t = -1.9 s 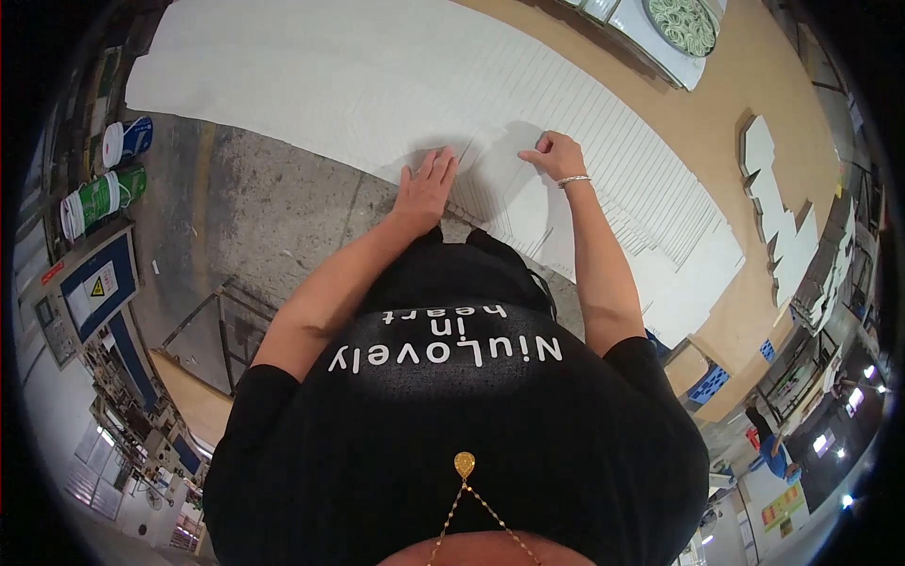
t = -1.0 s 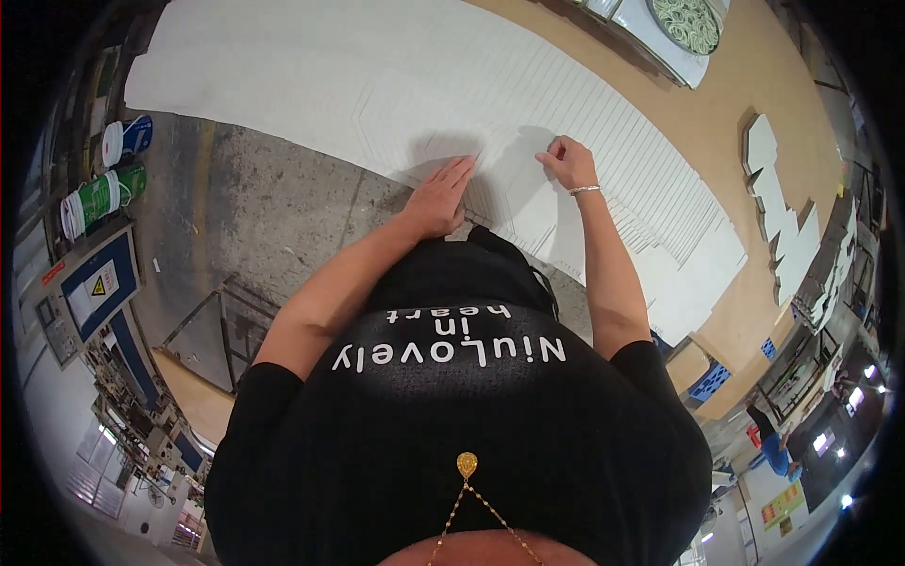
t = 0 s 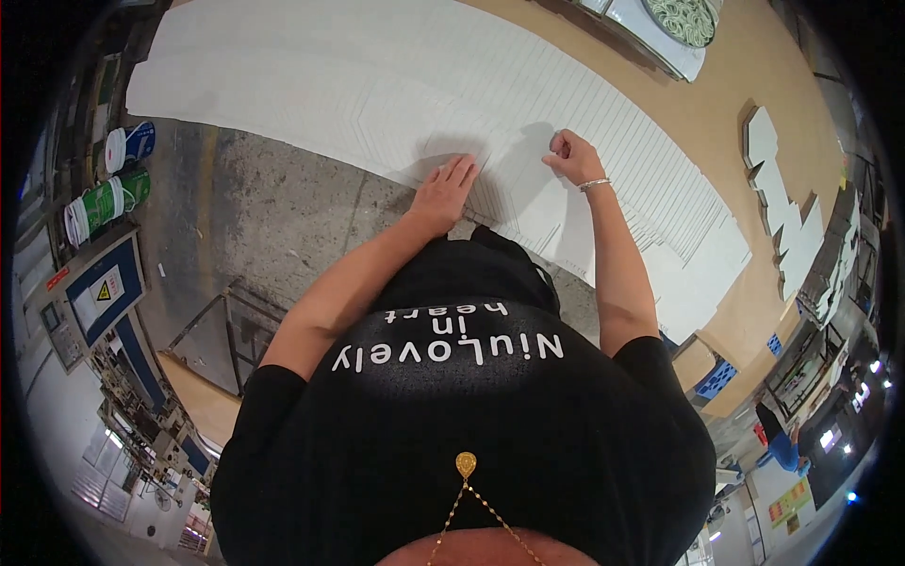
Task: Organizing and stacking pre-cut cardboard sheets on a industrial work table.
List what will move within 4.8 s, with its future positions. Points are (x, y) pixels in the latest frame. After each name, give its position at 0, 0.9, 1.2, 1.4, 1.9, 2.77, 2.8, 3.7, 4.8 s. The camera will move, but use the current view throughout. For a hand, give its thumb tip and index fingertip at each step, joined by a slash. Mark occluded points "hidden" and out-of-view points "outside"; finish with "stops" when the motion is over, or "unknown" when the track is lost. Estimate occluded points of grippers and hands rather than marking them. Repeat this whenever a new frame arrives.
fanned row of white cardboard sheets: (477, 110) (480, 113) (481, 113) (483, 114) (486, 116) (484, 116) (484, 117) (485, 119) (492, 121)
left hand: (459, 196)/(475, 167) (471, 201)/(489, 174) (472, 200)/(487, 174) (473, 200)/(487, 174) (478, 212)/(502, 185) (481, 211)/(502, 183) (481, 211)/(501, 184) (480, 210)/(501, 185) (484, 216)/(507, 188)
right hand: (545, 159)/(557, 151) (552, 164)/(565, 156) (558, 168)/(571, 159) (558, 168)/(573, 161) (566, 172)/(580, 169) (569, 175)/(579, 169) (569, 174)/(579, 169) (571, 177)/(580, 171) (574, 177)/(584, 174)

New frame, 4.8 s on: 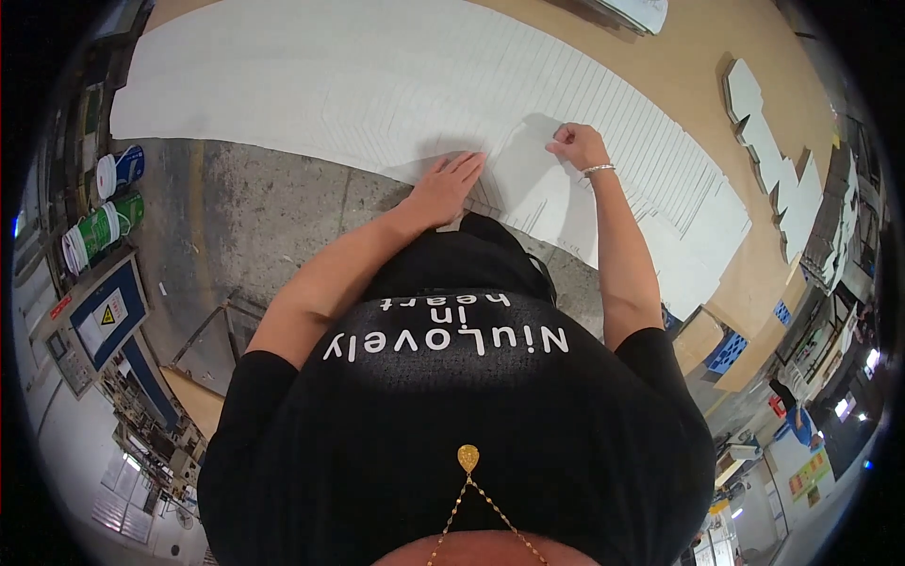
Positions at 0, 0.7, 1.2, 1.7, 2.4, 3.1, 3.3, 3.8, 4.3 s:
fanned row of white cardboard sheets: (460, 99) (456, 103) (452, 102) (471, 103) (468, 103) (471, 105) (469, 107) (476, 106) (504, 116)
left hand: (461, 196)/(481, 164) (469, 194)/(490, 165) (477, 190)/(493, 167) (483, 198)/(492, 167) (483, 203)/(498, 169) (501, 217)/(508, 175) (501, 219)/(508, 175) (501, 217)/(509, 174) (490, 215)/(503, 176)
right hand: (551, 148)/(562, 144) (553, 149)/(568, 146) (555, 148)/(568, 144) (560, 150)/(571, 146) (567, 152)/(570, 140) (560, 148)/(571, 146) (558, 147)/(569, 145) (566, 149)/(579, 140) (675, 258)/(695, 261)

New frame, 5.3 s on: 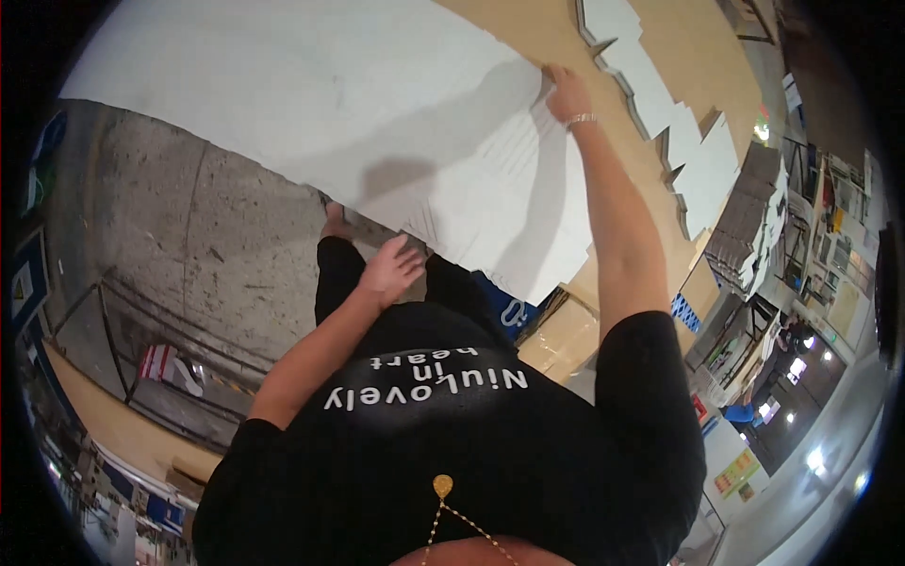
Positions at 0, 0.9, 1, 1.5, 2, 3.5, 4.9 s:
fanned row of white cardboard sheets: (318, 85) (366, 137) (371, 97) (315, 73) (311, 80) (252, 53) (204, 40)
left hand: (394, 237)/(405, 237) (415, 214)/(424, 204) (420, 214)/(430, 204) (390, 199)/(404, 191) (402, 207)/(420, 199) (216, 118)/(249, 118) (141, 102)/(161, 93)
right hand: (549, 87)/(545, 64) (523, 59)/(517, 55) (533, 67)/(525, 56) (521, 54)/(512, 42) (548, 71)/(539, 59) outside outside

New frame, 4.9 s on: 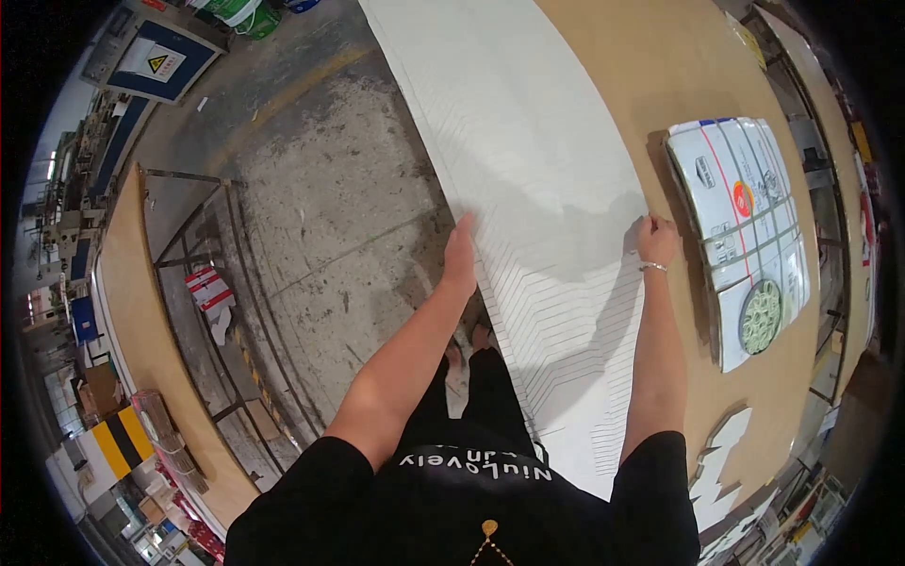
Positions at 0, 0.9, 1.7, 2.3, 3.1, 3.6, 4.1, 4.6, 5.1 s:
fanned row of white cardboard sheets: (552, 233) (566, 201) (562, 203) (552, 184) (550, 240) (521, 198) (552, 279) (590, 279) (590, 279)
left hand: (466, 216)/(478, 219) (433, 106)/(432, 124) (414, 57)/(403, 76) (397, 13)/(381, 37) (417, 92)/(439, 123) (427, 101)/(456, 127) (429, 108)/(440, 149) (420, 158)/(418, 190) (482, 436)/(468, 420)
right hand: (648, 213)/(652, 214) (525, 87)/(530, 87) (477, 36)/(489, 34) outside (524, 68)/(531, 80) (551, 83)/(563, 79) (580, 97)/(600, 104) (427, 358)/(440, 363) (425, 473)/(434, 478)

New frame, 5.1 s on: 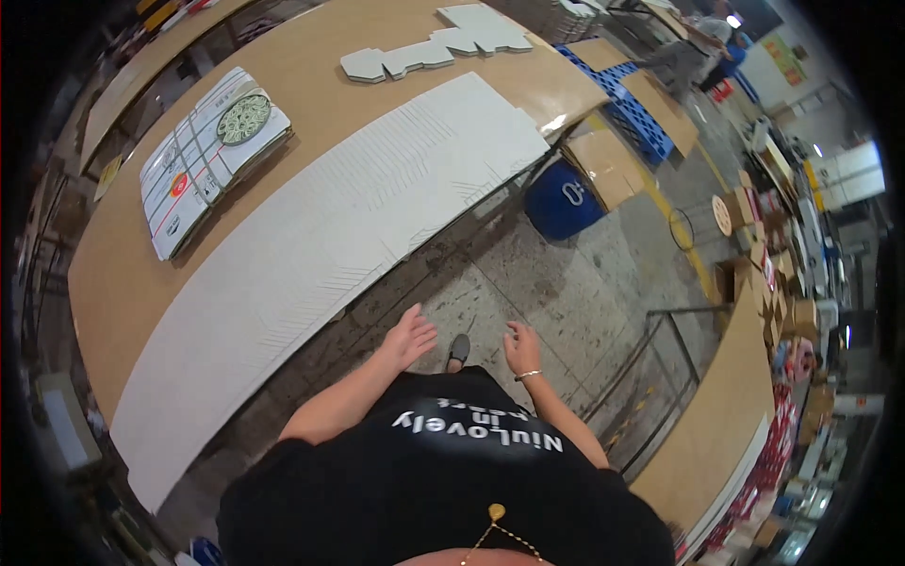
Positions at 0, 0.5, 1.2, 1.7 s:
fanned row of white cardboard sheets: (304, 248) (330, 259) (329, 282) (320, 282)
left hand: (415, 306)/(426, 319) (507, 209)/(506, 231) (475, 198)/(472, 202) (461, 208)/(463, 226)
right hand: (505, 336)/(509, 324) (528, 169)/(524, 159) (414, 102)/(399, 98) (405, 109)/(394, 113)

